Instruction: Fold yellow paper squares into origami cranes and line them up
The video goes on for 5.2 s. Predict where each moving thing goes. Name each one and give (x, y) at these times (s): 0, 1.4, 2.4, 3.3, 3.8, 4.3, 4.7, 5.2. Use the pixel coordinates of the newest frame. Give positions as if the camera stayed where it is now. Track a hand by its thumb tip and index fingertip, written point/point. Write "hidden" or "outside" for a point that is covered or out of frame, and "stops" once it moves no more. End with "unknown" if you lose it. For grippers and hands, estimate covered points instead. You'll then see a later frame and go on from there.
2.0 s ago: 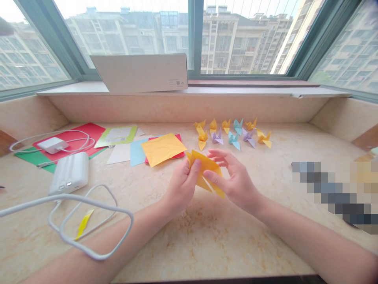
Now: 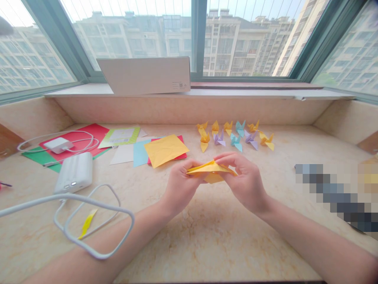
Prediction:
partly folded yellow origami paper: (211, 170) (204, 159) (212, 151) (215, 154) (195, 159) (204, 179) (204, 181) (204, 183)
left hand: (214, 171)/(210, 171) (188, 151)/(197, 152) (198, 155)/(199, 161) (203, 160)/(203, 166) (197, 152)/(205, 155) (211, 165)/(213, 172) (203, 158)/(212, 172) (205, 160)/(210, 174)
right hand: (219, 168)/(216, 166) (215, 166)/(211, 163) (220, 150)/(220, 141) (229, 144)/(226, 147) (212, 180)/(204, 176) (211, 171)/(207, 165) (210, 173)/(205, 168) (211, 169)/(208, 165)

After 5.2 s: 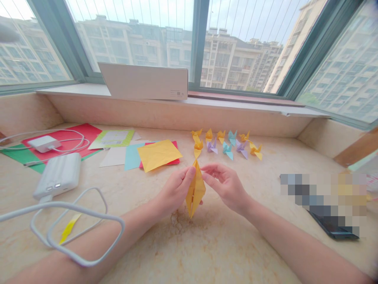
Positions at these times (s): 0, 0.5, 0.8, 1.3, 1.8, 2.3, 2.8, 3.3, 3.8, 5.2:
partly folded yellow origami paper: (196, 189) (193, 194) (192, 194) (196, 193) (199, 183) (197, 178) (199, 178) (199, 182) (200, 185) (199, 181)
left hand: (198, 167)/(202, 181) (198, 168)/(195, 189) (197, 167)/(197, 188) (199, 170)/(199, 186) (200, 173)/(202, 171) (198, 168)/(196, 174) (201, 171)/(198, 178) (204, 175)/(203, 178) (205, 175)/(206, 183) (205, 177)/(203, 179)
right hand: (202, 176)/(200, 171) (199, 183)/(202, 174) (198, 184)/(201, 180) (200, 178)/(194, 180) (203, 172)/(199, 174) (202, 175)/(197, 177) (201, 174)/(198, 177) (199, 176)/(200, 182) (204, 173)/(200, 173) (207, 175)/(203, 176)

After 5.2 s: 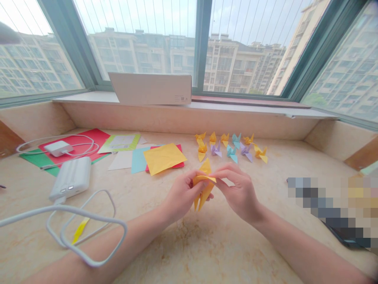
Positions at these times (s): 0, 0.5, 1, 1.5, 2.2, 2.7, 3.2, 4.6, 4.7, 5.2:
partly folded yellow origami paper: (204, 185) (201, 175) (207, 184) (208, 183) (205, 181) (206, 181) (204, 180) (208, 188) (209, 190) (207, 199)
left hand: (210, 180)/(208, 182) (199, 175)/(203, 166) (205, 176)/(213, 179) (208, 176)/(210, 178) (204, 172)/(201, 172) (204, 172)/(203, 173) (202, 169)/(203, 170) (206, 176)/(210, 181) (207, 177)/(211, 182) (204, 176)/(207, 182)
right hand: (212, 178)/(208, 179) (211, 183)/(204, 182) (214, 177)/(211, 178) (212, 171)/(211, 170) (212, 176)/(208, 176) (213, 172)/(210, 167) (213, 175)/(209, 176) (209, 174)/(206, 180) (209, 175)/(207, 181) (203, 181)/(206, 190)

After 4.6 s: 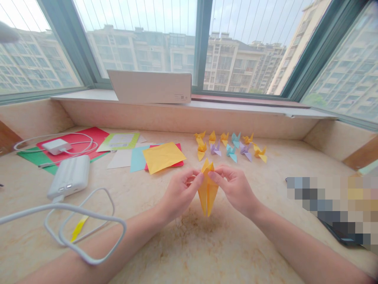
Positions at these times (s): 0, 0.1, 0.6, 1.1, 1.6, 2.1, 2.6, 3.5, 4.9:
partly folded yellow origami paper: (207, 187) (208, 188) (206, 197) (204, 190) (203, 177) (203, 178) (208, 173) stops
left hand: (205, 175)/(210, 180) (206, 176)/(211, 181) (204, 174)/(206, 180) (198, 168)/(198, 173) (192, 163)/(195, 168) (195, 163)/(189, 159) (207, 176)/(208, 175) (204, 173)/(201, 160) (205, 175)/(203, 170)
right hand: (208, 173)/(206, 179) (208, 174)/(206, 179) (202, 180)/(206, 189) (206, 175)/(204, 176) (203, 180)/(204, 171) (202, 183)/(199, 180) (207, 176)/(204, 175) (211, 171)/(211, 162) (213, 171)/(213, 167)

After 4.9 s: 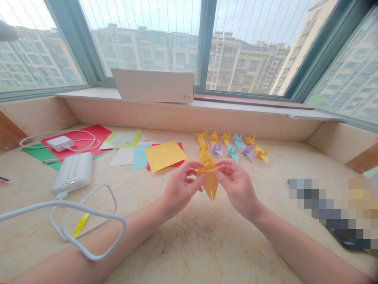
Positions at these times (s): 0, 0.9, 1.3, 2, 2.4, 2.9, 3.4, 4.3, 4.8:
partly folded yellow origami paper: (209, 174) (207, 167) (208, 163) (208, 164) (208, 166) (212, 167) (208, 165) stops
left hand: (207, 175)/(205, 169) (203, 170)/(206, 164) (206, 173)/(208, 173) (207, 173)/(201, 175) (208, 175)/(207, 173) (209, 177)/(208, 180) (206, 171)/(205, 178) (203, 167)/(203, 167) (205, 170)/(201, 162)
right hand: (214, 170)/(214, 167) (214, 175)/(212, 171) (214, 172)/(213, 172) (214, 173)/(216, 168) (213, 174)/(217, 164) (212, 172)/(210, 171) (211, 172)/(209, 175) (214, 170)/(212, 159) (212, 172)/(207, 167)

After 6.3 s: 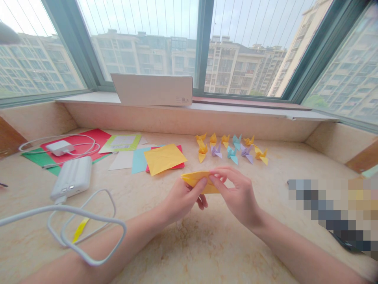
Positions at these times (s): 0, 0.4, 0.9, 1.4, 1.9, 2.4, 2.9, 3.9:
left hand: (210, 179)/(214, 182) (209, 177)/(213, 180) (205, 174)/(211, 179) (206, 177)/(211, 186) (207, 177)/(211, 184) (204, 175)/(207, 179) (203, 173)/(206, 179) (207, 174)/(209, 182)
right hand: (214, 177)/(209, 175) (211, 181)/(207, 180) (213, 181)/(205, 178) (214, 185)/(203, 181) (211, 181)/(206, 179) (212, 179)/(212, 171) (212, 179)/(208, 172) (210, 177)/(209, 175)

